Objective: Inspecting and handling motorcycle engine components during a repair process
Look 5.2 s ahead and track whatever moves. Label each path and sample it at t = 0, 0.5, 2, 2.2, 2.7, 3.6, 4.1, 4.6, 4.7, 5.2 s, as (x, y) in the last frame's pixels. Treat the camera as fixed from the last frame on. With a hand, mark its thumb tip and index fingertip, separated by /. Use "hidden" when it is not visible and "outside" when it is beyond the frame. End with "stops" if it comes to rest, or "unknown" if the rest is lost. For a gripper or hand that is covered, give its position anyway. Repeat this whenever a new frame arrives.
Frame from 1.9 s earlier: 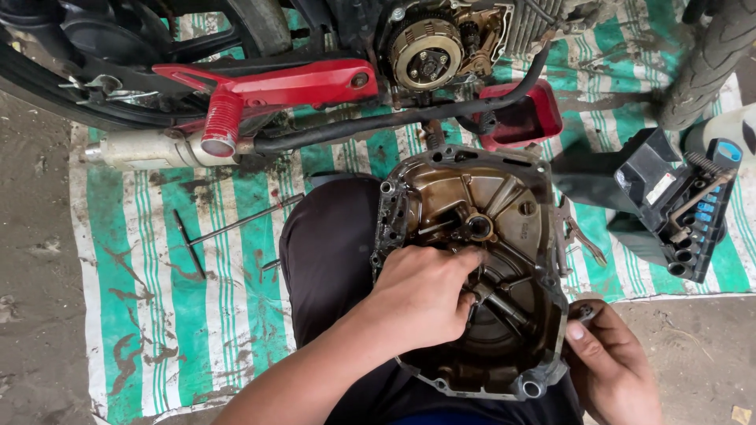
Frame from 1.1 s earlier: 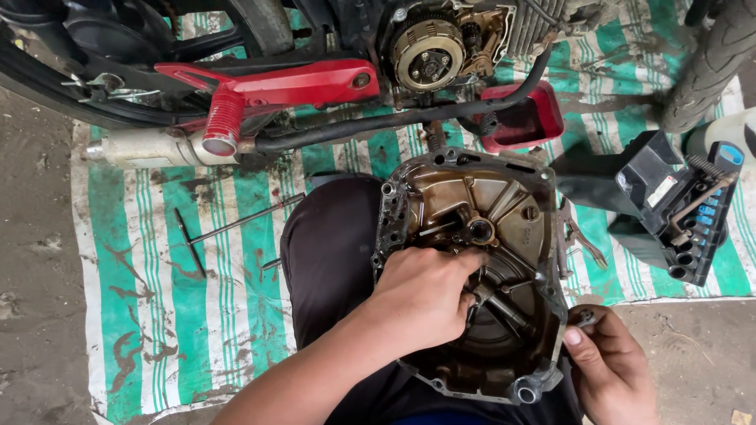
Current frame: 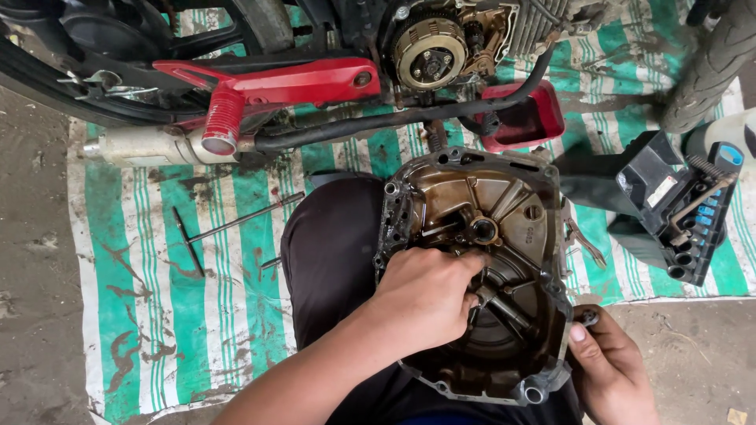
right hand: (573, 330)/(557, 309) (572, 332)/(559, 320) (576, 337)/(582, 326) (557, 372)/(562, 345) (545, 379)/(552, 364) (563, 354)/(571, 336) (560, 371)/(562, 347) (556, 374)/(561, 356) (557, 378)/(559, 358) (568, 346)/(574, 340)

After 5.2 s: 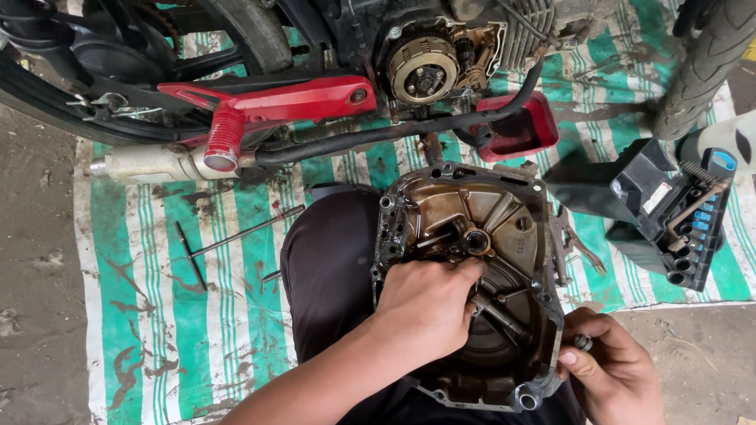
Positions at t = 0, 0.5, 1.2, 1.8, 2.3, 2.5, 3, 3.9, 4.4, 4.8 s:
right hand: (565, 353)/(571, 347) (552, 388)/(553, 369) (547, 385)/(550, 370) (546, 371)/(545, 358) (542, 369)/(544, 359) (539, 372)/(547, 365) (551, 374)/(562, 374) (549, 392)/(565, 377) (557, 384)/(564, 370) (562, 377)/(569, 358)

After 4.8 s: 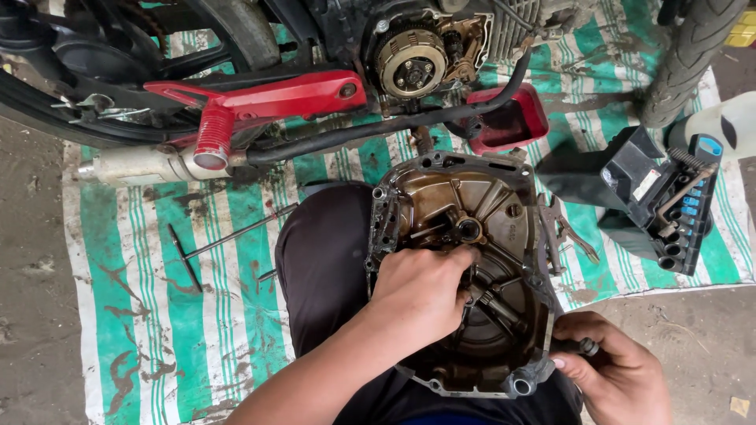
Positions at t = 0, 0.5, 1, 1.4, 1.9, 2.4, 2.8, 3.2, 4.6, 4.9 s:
right hand: (555, 360)/(561, 341) (545, 361)/(550, 356) (552, 369)/(551, 348) (549, 359)/(546, 346) (556, 367)/(551, 337) (560, 369)/(552, 338) (555, 365)/(550, 347) (554, 367)/(552, 358) (552, 366)/(553, 346) (561, 337)/(571, 317)

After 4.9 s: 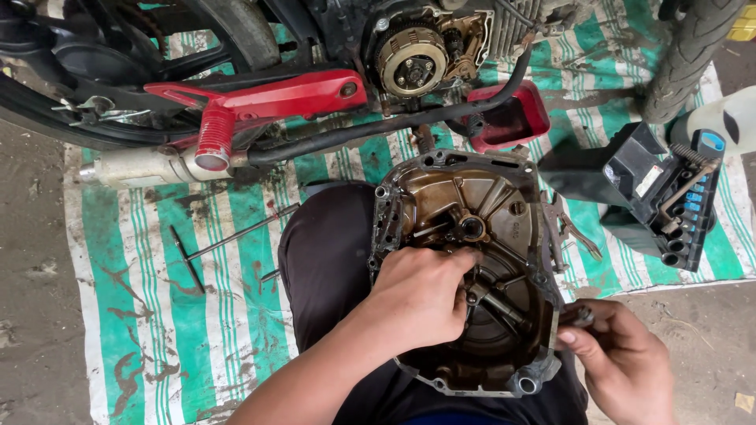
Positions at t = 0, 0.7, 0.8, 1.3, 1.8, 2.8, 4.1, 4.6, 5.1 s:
right hand: (562, 334)/(571, 314) (561, 323)/(555, 341) (562, 323)/(554, 331) (566, 322)/(557, 313) (566, 321)/(560, 312) (567, 327)/(571, 312) (555, 357)/(561, 329) (557, 361)/(559, 336) (556, 352)/(560, 329)

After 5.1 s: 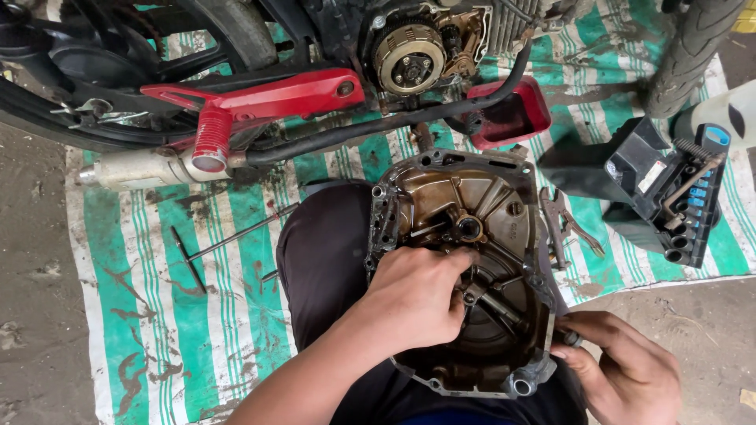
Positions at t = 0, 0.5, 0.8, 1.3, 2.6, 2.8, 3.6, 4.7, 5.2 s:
metal Suzuki clutch cover with release arm: (462, 272) (453, 269) (454, 276) (451, 266) (333, 235) (330, 237) (333, 247) (332, 259) (327, 263)
left hand: (449, 299)/(469, 259) (461, 295)/(474, 259) (510, 340)/(490, 273) (475, 388)/(471, 299) (283, 233)/(305, 206) (284, 240)/(311, 211) (292, 253)/(321, 219) (298, 266)/(321, 241) (295, 269)/(320, 244)
right hand: (554, 350)/(558, 327) (543, 351)/(551, 330) (539, 351)/(539, 333) (544, 355)/(543, 335) (329, 232)/(286, 170) (319, 261)/(286, 184) (322, 264)/(269, 162) (335, 276)/(265, 186) (326, 270)/(268, 183)

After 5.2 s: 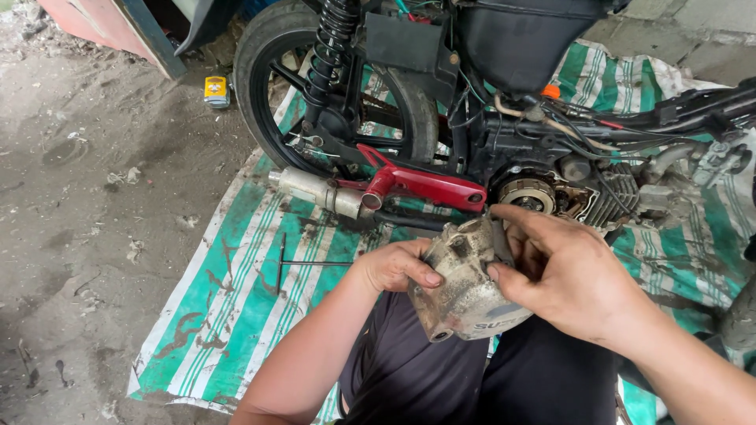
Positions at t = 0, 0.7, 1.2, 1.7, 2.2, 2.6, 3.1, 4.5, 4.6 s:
metal Suzuki clutch cover with release arm: (474, 281) (476, 289) (481, 288) (482, 286) (481, 284) (482, 281) (481, 284) (511, 320) (521, 334)
left hand: (434, 282)/(451, 277) (434, 287)/(438, 289) (435, 288)/(447, 289) (436, 284)/(442, 285) (440, 280)/(430, 274) (441, 277)/(434, 273) (440, 280)/(432, 276) (472, 327)/(468, 329) (481, 344)/(471, 341)
right hand: (498, 272)/(489, 213) (495, 287)/(470, 235) (502, 296)/(475, 265) (510, 298)/(476, 273) (510, 285)/(513, 265) (513, 275)/(539, 280) (510, 290)/(526, 280) (549, 372)/(566, 362) (557, 396)/(572, 384)

